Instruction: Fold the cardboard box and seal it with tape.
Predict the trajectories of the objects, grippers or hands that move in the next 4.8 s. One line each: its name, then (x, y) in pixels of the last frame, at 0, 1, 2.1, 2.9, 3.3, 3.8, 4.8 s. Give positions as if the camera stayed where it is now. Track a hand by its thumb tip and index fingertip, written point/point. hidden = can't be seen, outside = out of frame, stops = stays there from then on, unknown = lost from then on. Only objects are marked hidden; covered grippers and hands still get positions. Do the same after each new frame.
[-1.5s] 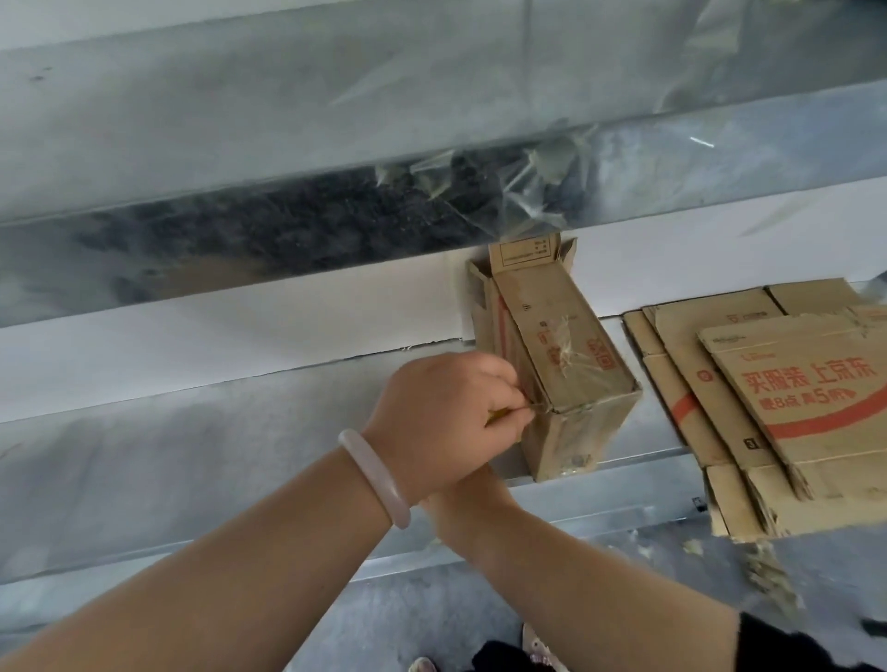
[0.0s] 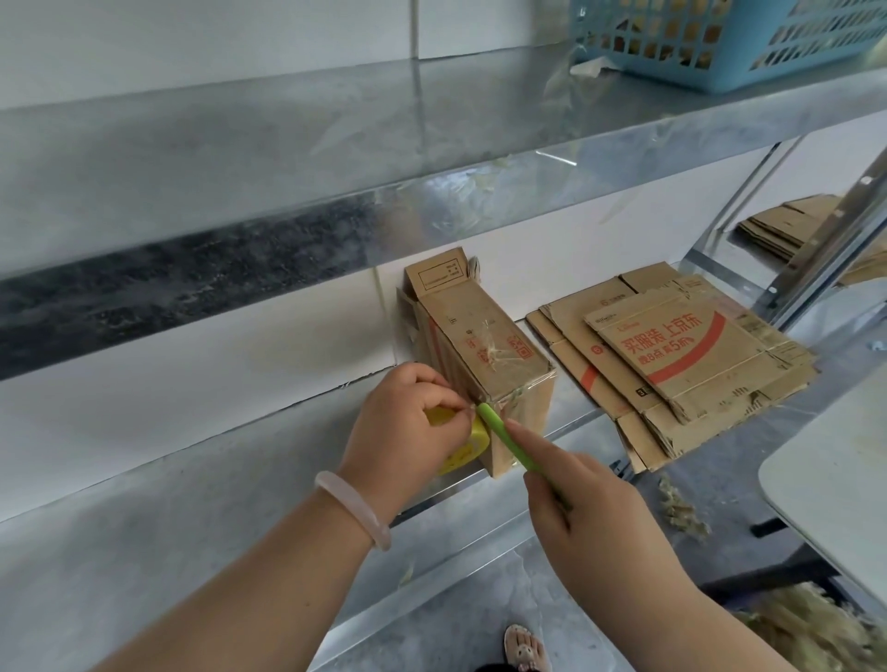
small brown cardboard box: (481, 358) (481, 358) (481, 358) (481, 358) (498, 342) (512, 345) (509, 342)
yellow tape roll: (457, 438) (456, 438) (447, 435) (346, 447) (365, 459) stops
green utility knife: (513, 443) (499, 423) (506, 419) (543, 361) (625, 374) hidden hidden
left hand: (473, 411)/(472, 405) (473, 406)/(471, 403) (454, 408)/(454, 411) (389, 454)/(383, 439) (531, 345)/(448, 315) (541, 366)/(487, 325) (535, 385)/(523, 362)
right hand: (524, 483)/(493, 422) (538, 516)/(507, 424) (548, 482)/(520, 416) (551, 368)/(534, 339) (537, 348)/(513, 312) (555, 349)/(529, 308) (550, 374)/(533, 366)

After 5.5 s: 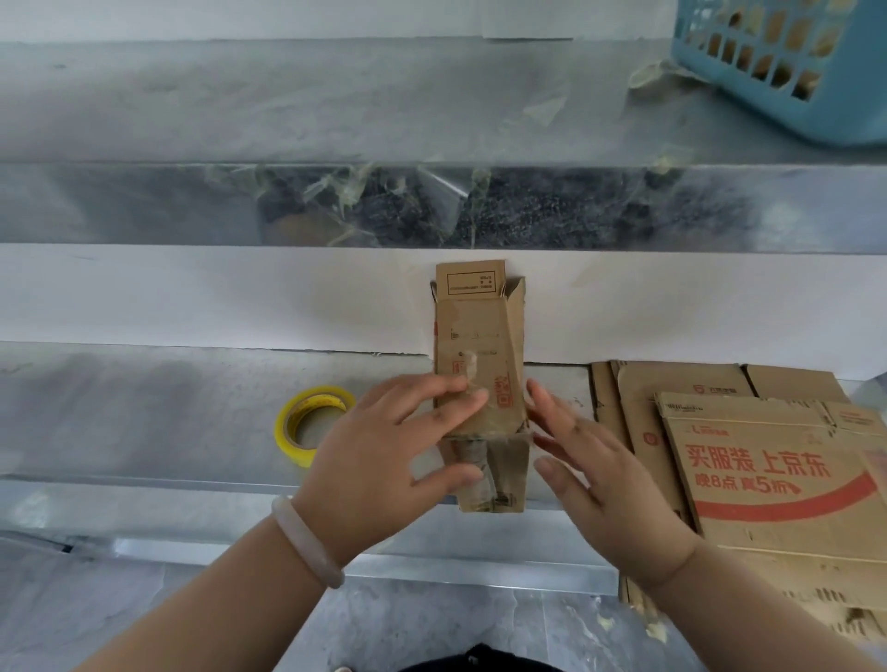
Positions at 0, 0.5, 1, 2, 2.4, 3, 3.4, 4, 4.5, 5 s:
small brown cardboard box: (481, 385) (507, 406) (476, 390) (383, 402) stops
yellow tape roll: (316, 425) (316, 425) (316, 425) (294, 384) (260, 363) (237, 386) (236, 428) (268, 441) (300, 409) (328, 411)
left hand: (471, 455)/(478, 393) (398, 430)/(391, 386) (406, 442)/(418, 428) (279, 417)/(286, 399) (264, 404)/(267, 376) (248, 393)/(252, 385) (216, 400)/(205, 425) (230, 420)/(251, 438) (317, 424)/(312, 409) (351, 423)/(377, 362)
right hand: (530, 457)/(525, 379) (559, 490)/(626, 410) (495, 457)/(513, 372) (360, 398)/(349, 352) (319, 368)/(330, 368) (328, 364)/(341, 345) (310, 373)/(307, 389) (456, 413)/(441, 426) (484, 425)/(476, 431) (467, 439)/(458, 442)

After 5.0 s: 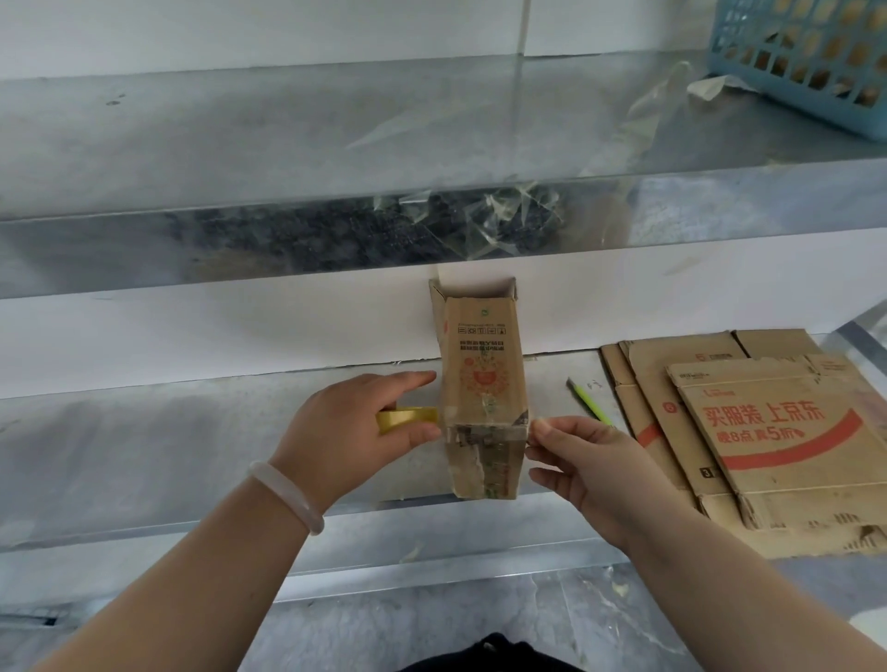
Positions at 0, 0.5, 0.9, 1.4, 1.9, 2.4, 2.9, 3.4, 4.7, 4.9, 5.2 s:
small brown cardboard box: (482, 391) (482, 391) (479, 379) (477, 377) (473, 367) (483, 375) (487, 388) stops
yellow tape roll: (403, 420) (407, 417) (408, 417) (405, 419) (401, 421) (388, 418) (400, 419) (390, 433) (373, 459) (367, 476) (369, 475)
green utility knife: (590, 405) (590, 405) (590, 405) (590, 405) (590, 405) (590, 405) (594, 425) (596, 436) (399, 453) (427, 452) (427, 448)
left hand: (443, 427)/(440, 367) (436, 420)/(435, 366) (440, 424)/(436, 366) (438, 421)/(435, 380) (424, 420)/(433, 401) (413, 431)/(417, 394) (425, 421)/(430, 424) (418, 429)/(421, 429) (406, 430)/(401, 431) stops
right hand: (534, 428)/(525, 432) (524, 450)/(521, 440) (490, 420)/(472, 391) (492, 405)/(472, 384) (429, 414)/(429, 391) (447, 409)/(441, 388) (546, 369)/(531, 324) (624, 468)/(616, 445) (438, 521)/(412, 446) (433, 619)/(431, 465) (444, 582)/(427, 444)

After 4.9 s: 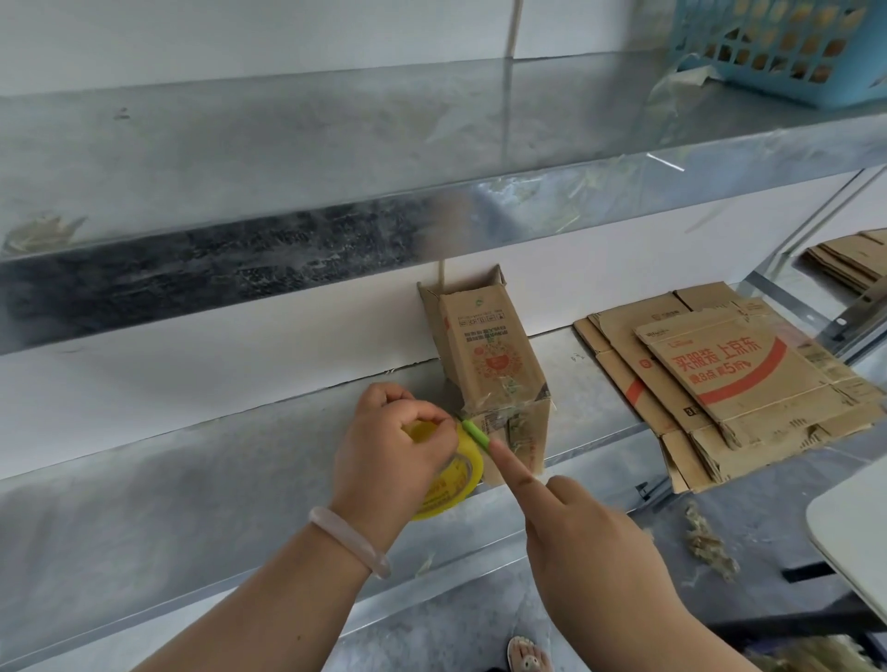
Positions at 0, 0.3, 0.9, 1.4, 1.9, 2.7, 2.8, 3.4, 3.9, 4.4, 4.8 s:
small brown cardboard box: (489, 374) (489, 374) (489, 374) (489, 374) (489, 374) (491, 374) (490, 375) (502, 382) (497, 398) (478, 432) (476, 432)
yellow tape roll: (439, 471) (449, 466) (381, 421) (369, 437) (435, 424) stops
green utility knife: (481, 438) (482, 434) (656, 377) (569, 403) (625, 401) stops
left hand: (451, 420)/(452, 423) (451, 418)/(451, 420) (384, 424)/(380, 424) (390, 469)/(388, 476) (426, 428)/(400, 393) (507, 382)/(470, 347) (516, 383)/(471, 350) (538, 388)/(502, 338) (420, 383)/(412, 375) (451, 370)/(449, 403) (465, 360)/(445, 368)
right hand: (527, 592)/(488, 449) (526, 555)/(483, 430) (675, 427)/(664, 393) (581, 414)/(562, 385) (623, 377)/(600, 336) (577, 374)/(543, 346) (571, 378)/(544, 347) (582, 421)/(576, 367) (593, 334)/(590, 321) (533, 337)/(524, 326) (498, 360)/(515, 335)

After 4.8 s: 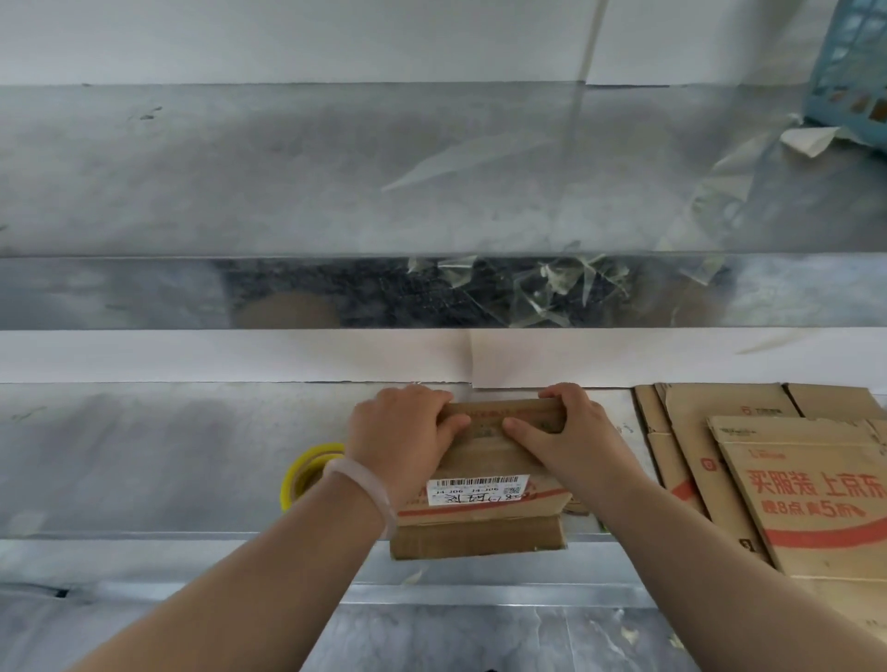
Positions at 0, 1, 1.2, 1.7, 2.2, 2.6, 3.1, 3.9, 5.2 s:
small brown cardboard box: (480, 475) (479, 478) (480, 477) (481, 476) (477, 474) (487, 483) (493, 430) (494, 435) outside
left hand: (466, 406)/(451, 405) (458, 449)/(464, 408) (454, 445)/(465, 398) (445, 484)/(430, 405) (438, 468)/(453, 436) (409, 437)/(424, 440) (403, 457)/(388, 430) (419, 419)/(382, 403) outside
right hand: (504, 416)/(539, 391) (511, 469)/(494, 423) (522, 460)/(496, 409) (539, 470)/(530, 395) (527, 471)/(508, 431) (583, 411)/(555, 431) (594, 449)/(602, 403) (584, 416)/(587, 427) outside

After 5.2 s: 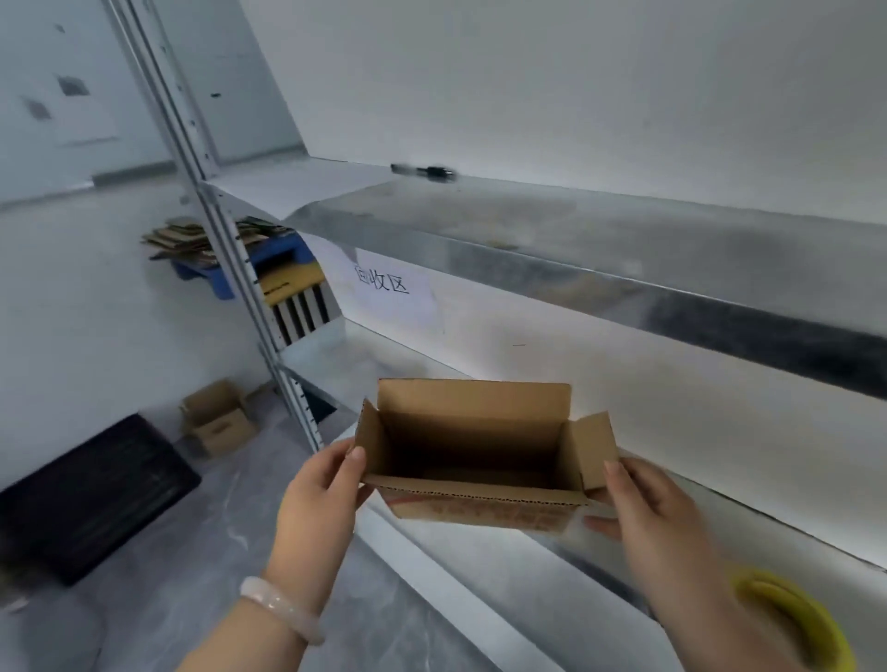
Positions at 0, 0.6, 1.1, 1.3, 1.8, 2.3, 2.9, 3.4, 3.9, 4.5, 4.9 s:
small brown cardboard box: (481, 457) (322, 350) (296, 328) (290, 329) (272, 310) (253, 298) hidden hidden hidden hidden hidden
left hand: (354, 447)/(368, 437) (246, 343)/(252, 336) (247, 327)/(245, 317) (247, 327)/(258, 307) (233, 334)/(243, 312) (230, 311)/(255, 293) (448, 504)/(497, 452) outside outside outside outside
right hand: (610, 457)/(598, 463) (396, 338)/(386, 344) (343, 303)/(363, 312) (328, 323)/(339, 340) (285, 307)/(308, 321) (276, 312)/(284, 303) (451, 546)/(547, 521) unknown

